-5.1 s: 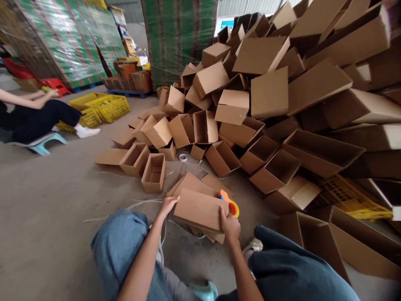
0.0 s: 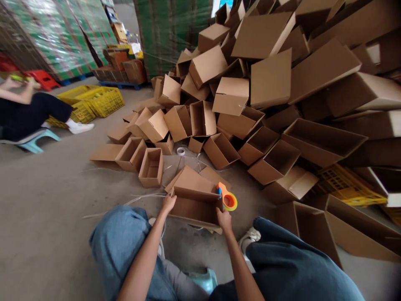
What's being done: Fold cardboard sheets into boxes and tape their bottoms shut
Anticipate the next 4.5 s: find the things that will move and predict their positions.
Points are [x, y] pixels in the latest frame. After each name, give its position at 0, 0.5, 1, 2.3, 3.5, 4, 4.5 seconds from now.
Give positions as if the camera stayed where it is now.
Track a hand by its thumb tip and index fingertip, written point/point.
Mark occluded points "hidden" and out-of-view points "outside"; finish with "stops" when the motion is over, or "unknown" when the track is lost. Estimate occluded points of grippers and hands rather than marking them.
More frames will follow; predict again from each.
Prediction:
brown cardboard box: [194, 207] [193, 207] [193, 215] [189, 240] [350, 217] [326, 211] [326, 211]
orange and blue tape dispenser: [227, 197] [227, 197] [227, 197] [227, 197] [227, 197] [225, 203] [224, 208]
right hand: [218, 207]/[218, 208] [210, 206]/[209, 203] [208, 224]/[206, 223] [208, 242]/[199, 232] [283, 196]/[282, 189] unknown

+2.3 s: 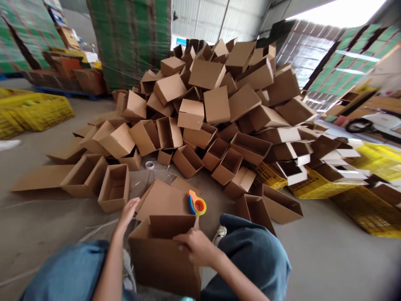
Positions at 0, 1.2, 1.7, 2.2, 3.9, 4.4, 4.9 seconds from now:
brown cardboard box: [165, 253] [272, 197] [262, 197] stops
orange and blue tape dispenser: [197, 204] [197, 204] [196, 209] [196, 214] [196, 218] stops
left hand: [143, 197]/[144, 200] [155, 215]/[151, 222] unknown
right hand: [184, 249]/[175, 243] [237, 192]/[236, 187] unknown

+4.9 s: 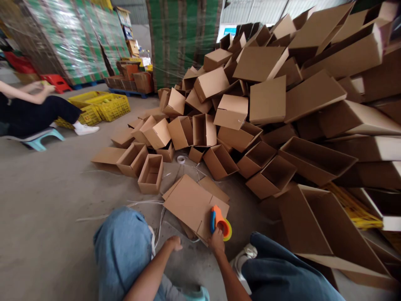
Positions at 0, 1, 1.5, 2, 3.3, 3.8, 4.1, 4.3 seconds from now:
left hand: [181, 252]/[179, 254] [179, 252]/[179, 252] [178, 251]/[178, 251] [179, 256]/[179, 255] [187, 233]/[188, 219] [188, 221]/[193, 212] [187, 226]/[192, 220] unknown

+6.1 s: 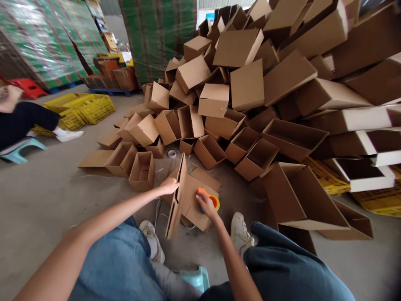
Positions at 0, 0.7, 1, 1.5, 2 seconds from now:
orange and blue tape dispenser: [208, 199] [202, 193] stops
left hand: [178, 184]/[176, 190] [175, 187]/[172, 195] [159, 183]/[160, 191] [162, 198]/[160, 198] [165, 195]/[152, 177]
right hand: [197, 198]/[196, 195] [195, 203]/[196, 203] [204, 198]/[204, 199] [205, 195]/[204, 196] [193, 210]/[198, 206]

